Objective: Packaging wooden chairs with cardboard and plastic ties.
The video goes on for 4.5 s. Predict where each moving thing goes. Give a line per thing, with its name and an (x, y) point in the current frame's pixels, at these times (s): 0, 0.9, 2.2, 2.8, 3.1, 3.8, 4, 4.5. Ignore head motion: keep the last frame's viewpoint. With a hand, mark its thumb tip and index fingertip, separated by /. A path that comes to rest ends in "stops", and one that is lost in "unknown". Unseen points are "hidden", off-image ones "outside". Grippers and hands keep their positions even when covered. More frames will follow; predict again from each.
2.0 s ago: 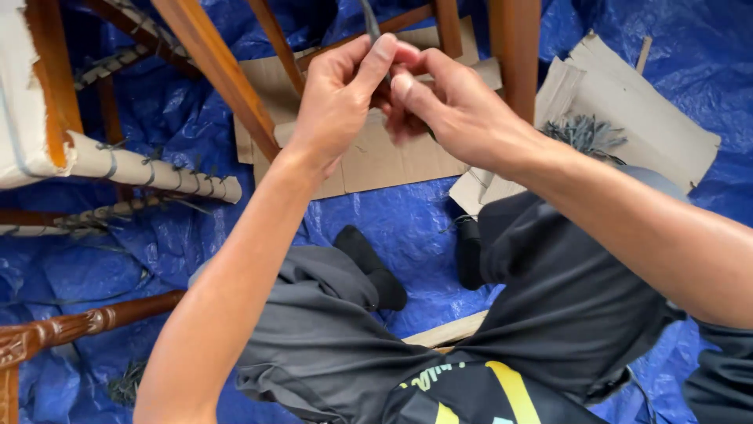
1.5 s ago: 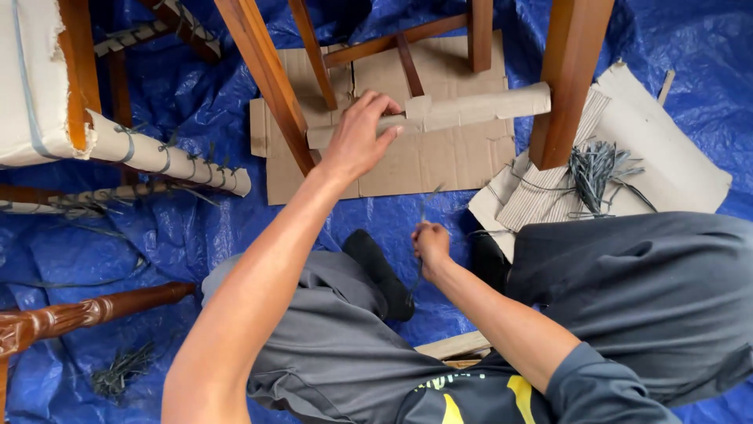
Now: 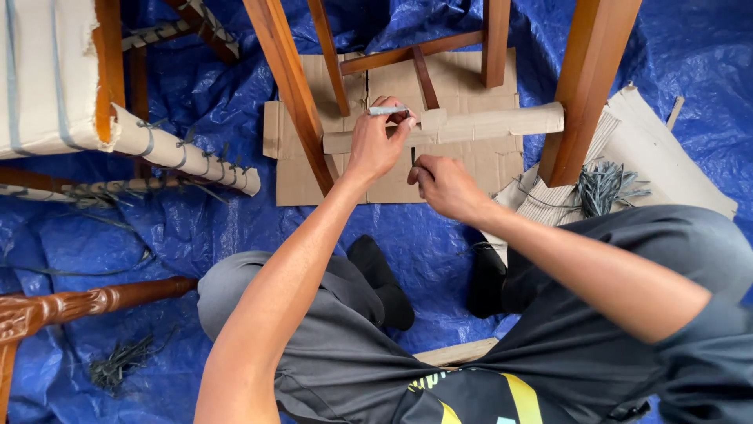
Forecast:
left hand: (411, 118)/(406, 117) (403, 144)/(411, 136) (422, 106)/(412, 109) (414, 105)/(403, 106) (411, 133)/(411, 119) (403, 126)/(403, 119) (399, 117)/(399, 111) (409, 114)/(408, 109)
right hand: (419, 167)/(414, 178) (421, 80)/(416, 94) (419, 155)/(433, 152) (423, 164)/(427, 169) (418, 118)/(423, 125) (413, 126)/(405, 121) (413, 125)/(406, 123) (410, 119)/(411, 115)

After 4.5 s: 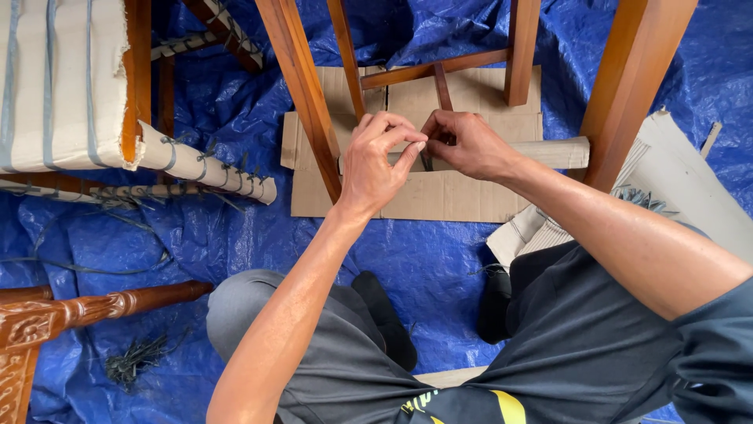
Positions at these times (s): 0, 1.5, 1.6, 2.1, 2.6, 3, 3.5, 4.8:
left hand: (422, 144)/(421, 139) (421, 157)/(423, 149) (425, 158)/(421, 153) (418, 180)/(417, 175) (409, 162)/(402, 168) (421, 194)/(410, 201) (419, 197)/(405, 211) (424, 159)/(422, 152)
right hand: (424, 145)/(425, 141) (438, 157)/(438, 148) (438, 154)/(437, 147) (436, 128)/(443, 126) (433, 125)/(442, 120) (433, 122)/(442, 120) (433, 178)/(429, 166) (440, 145)/(451, 140)

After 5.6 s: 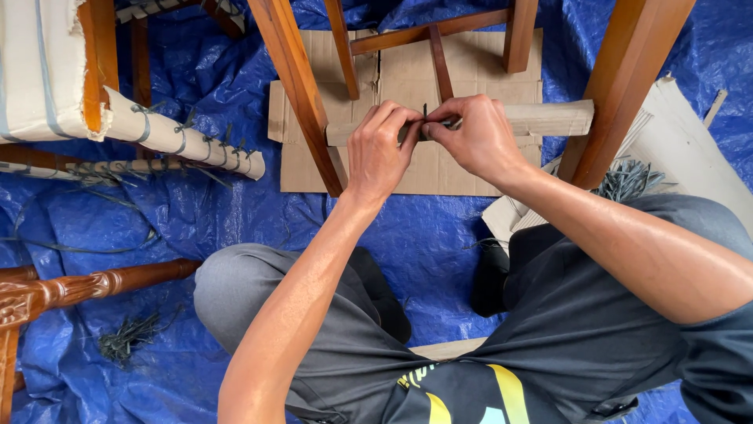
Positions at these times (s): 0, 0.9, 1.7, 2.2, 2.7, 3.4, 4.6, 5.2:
dark plastic tie: hidden hidden hidden hidden hidden (600, 329) hidden (630, 197)
bundle of dark plastic ties: (627, 183) (627, 183) (627, 183) (627, 183) (627, 183) (627, 183) outside (419, 255)
left hand: (418, 126)/(415, 120) (419, 131)/(414, 122) (406, 137)/(407, 117) (395, 138)/(402, 120) (388, 144)/(395, 130) (389, 146)/(399, 131) (451, 189)/(452, 155) (428, 235)/(429, 243)
right hand: (428, 127)/(431, 121) (429, 120)/(428, 127) (443, 112)/(467, 105) (731, 193)/(726, 199) (614, 269)/(614, 259) (605, 313)/(591, 318) outside (644, 198)/(639, 188)

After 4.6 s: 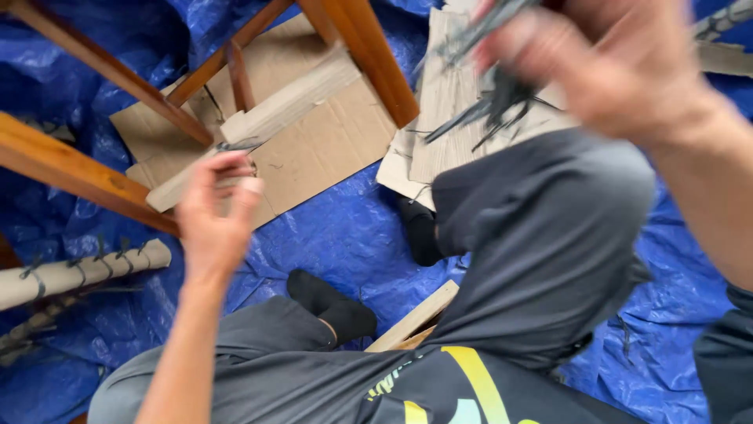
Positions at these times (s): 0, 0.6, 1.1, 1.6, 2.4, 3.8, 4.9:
dark plastic tie: hidden (466, 94) hidden hidden (218, 148) (197, 150) (223, 157)
bundle of dark plastic ties: (508, 65) (334, 244) (334, 200) (285, 210) stops
left hand: (261, 186)/(245, 156) (332, 224)/(339, 229) (291, 224)/(288, 221) (208, 158)/(200, 141) (200, 145)/(195, 148) (192, 161)/(185, 156) (199, 140)/(187, 133)
right hand: (456, 84)/(451, 61) (476, 89)/(470, 82) (457, 117)/(459, 116) (402, 91)/(401, 87) (234, 164)/(232, 159) (171, 93)/(182, 109) (243, 183)/(252, 171)

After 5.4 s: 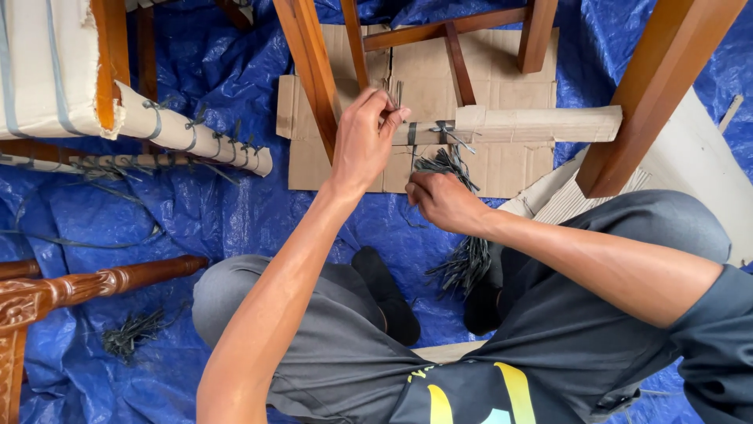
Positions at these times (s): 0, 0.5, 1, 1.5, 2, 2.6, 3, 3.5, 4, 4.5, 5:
dark plastic tie: (412, 135) (407, 136) (399, 138) (396, 144) (408, 133) (403, 134) (399, 127) (402, 127) (405, 128) stops
left hand: (406, 108)/(392, 110) (401, 149)/(390, 156) (398, 151)/(386, 158) (398, 150)/(387, 155) (398, 168)/(396, 162) (391, 149)/(386, 149) (400, 116)/(391, 115) (398, 132)/(389, 128) (390, 124)/(381, 110) (391, 129)/(385, 127) (401, 131)/(389, 109)
right hand: (410, 184)/(417, 198) (400, 194)/(406, 185) (410, 135)/(398, 123) (407, 142)/(399, 129) (416, 98)/(423, 98) (402, 114)/(404, 114) (407, 132)/(405, 127) (401, 120)/(407, 127) (400, 119)/(412, 127) (401, 117)/(411, 126) (417, 130)/(415, 119)

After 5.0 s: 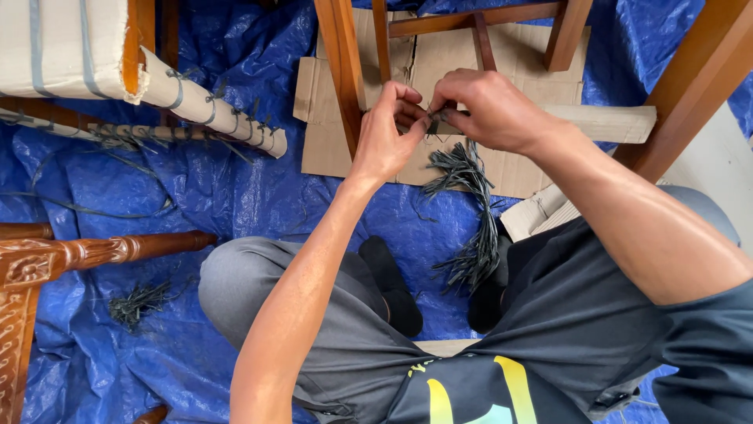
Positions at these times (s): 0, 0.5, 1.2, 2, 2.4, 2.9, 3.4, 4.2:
bundle of dark plastic ties: (484, 210) (484, 210) (484, 210) (484, 210) (484, 210) (484, 210) (484, 210) (457, 215)
left hand: (425, 121)/(414, 97) (424, 112)/(426, 110) (415, 144)/(410, 144) (414, 143)/(410, 144) (408, 133)/(400, 134) (418, 146)/(407, 148) (494, 229)/(491, 215) (458, 204)/(455, 203)
right hand: (442, 120)/(441, 108) (450, 115)/(441, 107) (444, 79)/(465, 83) (432, 100)/(438, 94) (429, 95)/(434, 94) (441, 81)/(448, 70) (486, 49)/(495, 42) (539, 45)/(541, 49)

